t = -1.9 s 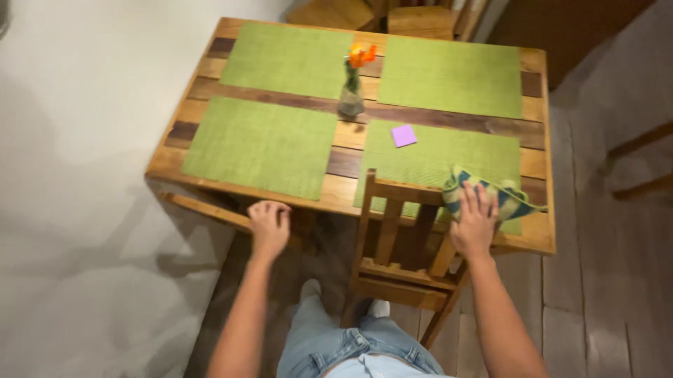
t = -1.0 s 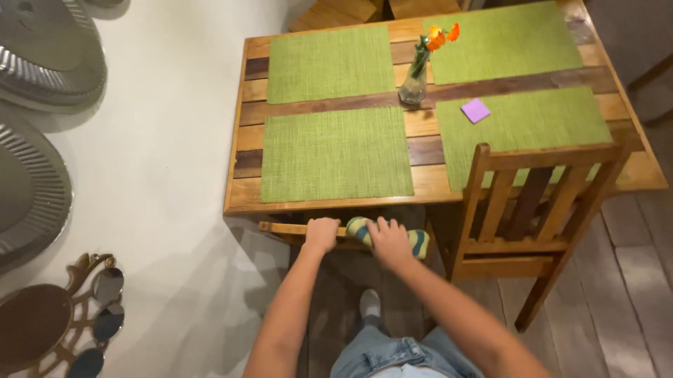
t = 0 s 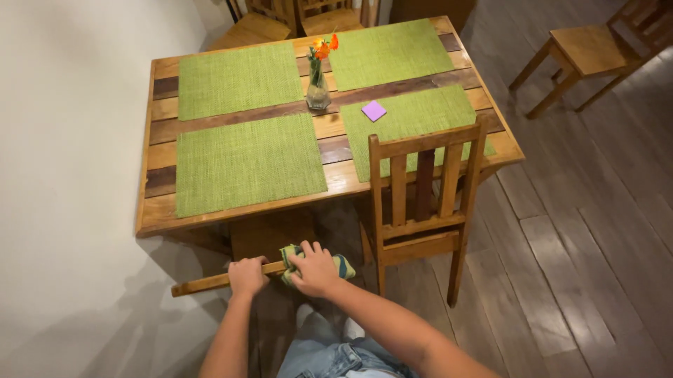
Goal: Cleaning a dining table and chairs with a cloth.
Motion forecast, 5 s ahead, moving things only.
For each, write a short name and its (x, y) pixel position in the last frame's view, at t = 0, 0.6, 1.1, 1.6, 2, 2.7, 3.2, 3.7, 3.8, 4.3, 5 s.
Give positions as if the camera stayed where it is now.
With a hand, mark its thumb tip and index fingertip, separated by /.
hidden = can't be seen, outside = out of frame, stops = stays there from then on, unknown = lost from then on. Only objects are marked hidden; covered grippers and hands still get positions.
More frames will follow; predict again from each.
green and blue striped cloth: (317, 266) (331, 264) (328, 273) (316, 269) (302, 291) (305, 333) (312, 334) (309, 326) (313, 326) (309, 322) (289, 257)
wooden slat-back chair: (268, 265) (267, 269) (252, 265) (240, 264) (244, 279) (243, 306) (244, 313) (236, 304) (239, 305) (229, 308) (236, 294)
left hand: (264, 275)/(266, 265) (279, 274)/(282, 259) (275, 276)/(272, 265) (259, 278)/(264, 264) (229, 298)/(230, 295) (224, 339)/(226, 329) (224, 352)/(223, 337) (212, 349)/(210, 319) (214, 347)/(213, 325) (198, 349)/(197, 332) (196, 311)/(193, 290)
right hand: (293, 277)/(292, 262) (308, 268)/(309, 245) (310, 269)/(303, 248) (304, 272)/(295, 253) (306, 301)/(301, 281) (309, 345)/(306, 326) (312, 347)/(310, 321) (308, 334)/(314, 310) (305, 334)/(318, 308) (306, 322)/(317, 310) (286, 262)/(297, 249)

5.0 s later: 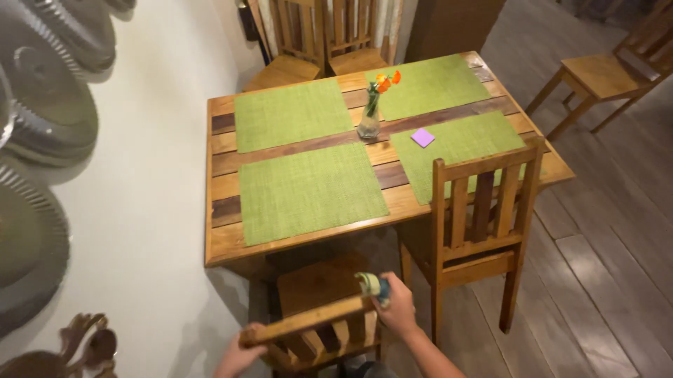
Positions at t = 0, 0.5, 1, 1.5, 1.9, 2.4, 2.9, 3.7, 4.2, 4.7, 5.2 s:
green and blue striped cloth: (374, 287) (347, 226) (345, 192) (337, 192) (334, 205) (287, 216) (335, 212) (294, 220) (329, 231) (329, 197) (342, 217)
wooden slat-back chair: (324, 325) (304, 281) (294, 243) (286, 241) stops
left hand: (267, 346)/(261, 325) (251, 259)/(226, 249) (245, 221)/(228, 220) (244, 225)/(228, 221) (237, 221)/(231, 221) (216, 220)/(229, 209) (227, 231)/(226, 227) (235, 229)/(232, 222) (266, 214)/(258, 204) (241, 202)/(240, 203) (240, 195)/(240, 199)
right hand: (371, 292)/(382, 279) (339, 225)/(350, 213) (335, 190)/(343, 177) (332, 199)/(339, 182) (288, 202)/(295, 192) (241, 239)/(244, 210) (304, 191)/(316, 197) (293, 230)/(275, 213) (336, 231)/(347, 206) (330, 198)/(338, 178) (334, 225)/(352, 213)

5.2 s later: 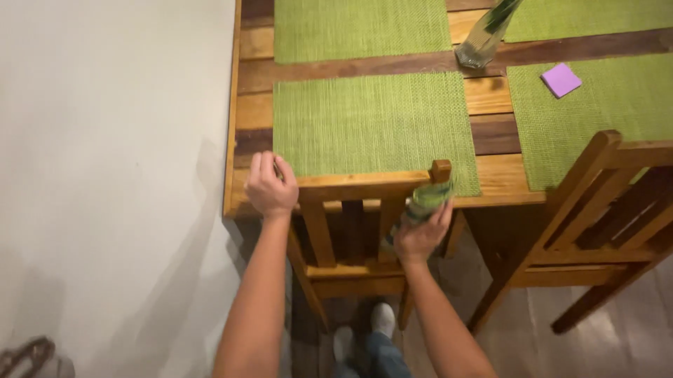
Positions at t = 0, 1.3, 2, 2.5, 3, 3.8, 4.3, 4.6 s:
green and blue striped cloth: (424, 205) (402, 249) (364, 247) (328, 224) (329, 258) (305, 277) (431, 279) (451, 240)
right hand: (409, 212)/(444, 203) (380, 244)/(398, 240) (351, 247)/(366, 238) (302, 229)/(313, 212) (316, 270)/(311, 256) (310, 301)/(304, 294) (431, 305)/(428, 298) (428, 257)/(453, 243)

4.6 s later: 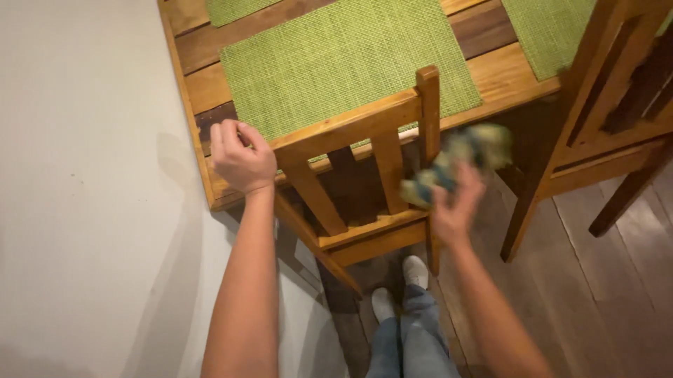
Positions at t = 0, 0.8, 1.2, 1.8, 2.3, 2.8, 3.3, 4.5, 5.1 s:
green and blue striped cloth: (459, 163) (449, 217) (416, 119) (390, 82) (432, 119) (619, 165) outside outside outside
left hand: (240, 123)/(242, 131) (239, 117)/(241, 123) (237, 128)/(237, 134) (237, 130)/(236, 136) (232, 129)/(227, 135) (505, 147)/(519, 106) outside outside outside
right hand: (436, 188)/(462, 166) (454, 223)/(456, 211) (413, 135)/(424, 110) (413, 58)/(403, 55) (439, 125)/(457, 116) (646, 189)/(665, 172) outside outside outside

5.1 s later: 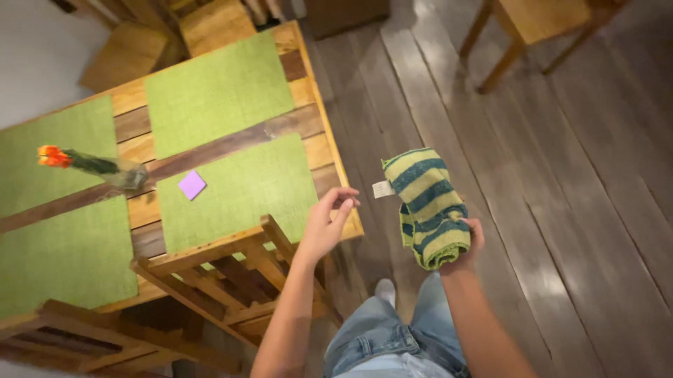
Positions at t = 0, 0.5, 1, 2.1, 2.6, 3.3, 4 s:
green and blue striped cloth: (426, 208) (400, 83) (383, 6) outside outside outside outside
wooden slat-back chair: (213, 23) (213, 23) (213, 23) (213, 23) (213, 23) (253, 4) (266, 6)
left hand: (351, 202)/(354, 195) (351, 108)/(353, 103) (349, 34)/(349, 31) outside outside outside outside
right hand: (466, 218)/(450, 191) (432, 73)/(410, 63) outside outside outside outside outside

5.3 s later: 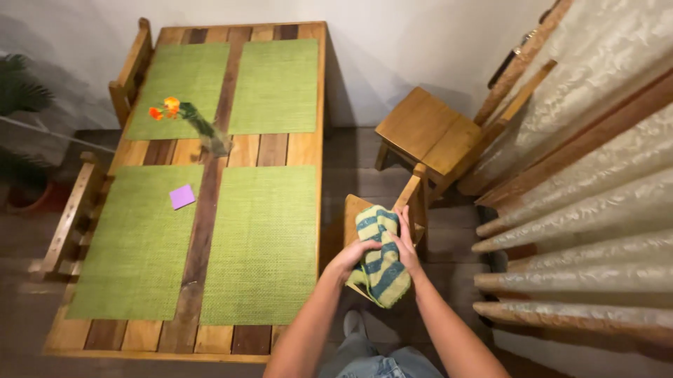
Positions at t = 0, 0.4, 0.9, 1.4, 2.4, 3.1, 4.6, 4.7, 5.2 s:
green and blue striped cloth: (381, 255) (386, 234) (372, 210) (355, 223) (369, 214) (361, 190) (369, 168) (373, 167) (397, 117)
wooden slat-back chair: (394, 226) (400, 208) (399, 191) (390, 195) (400, 198) (400, 198) (406, 187) (408, 185) (422, 171)
left hand: (379, 244)/(387, 242) (389, 227)/(391, 223) (372, 205)/(365, 197) (360, 218)/(353, 212) (374, 257)/(358, 250) (373, 252)/(352, 250) (376, 211)/(360, 218) (383, 211)/(367, 219) (408, 204)/(393, 208)
right hand: (390, 233)/(396, 209) (393, 206)/(395, 188) (375, 181)/(369, 165) (351, 195)/(343, 183) (368, 239)/(352, 218) (341, 206)/(336, 201) (340, 162)/(348, 165) (345, 160)/(353, 163) (416, 95)/(410, 113)

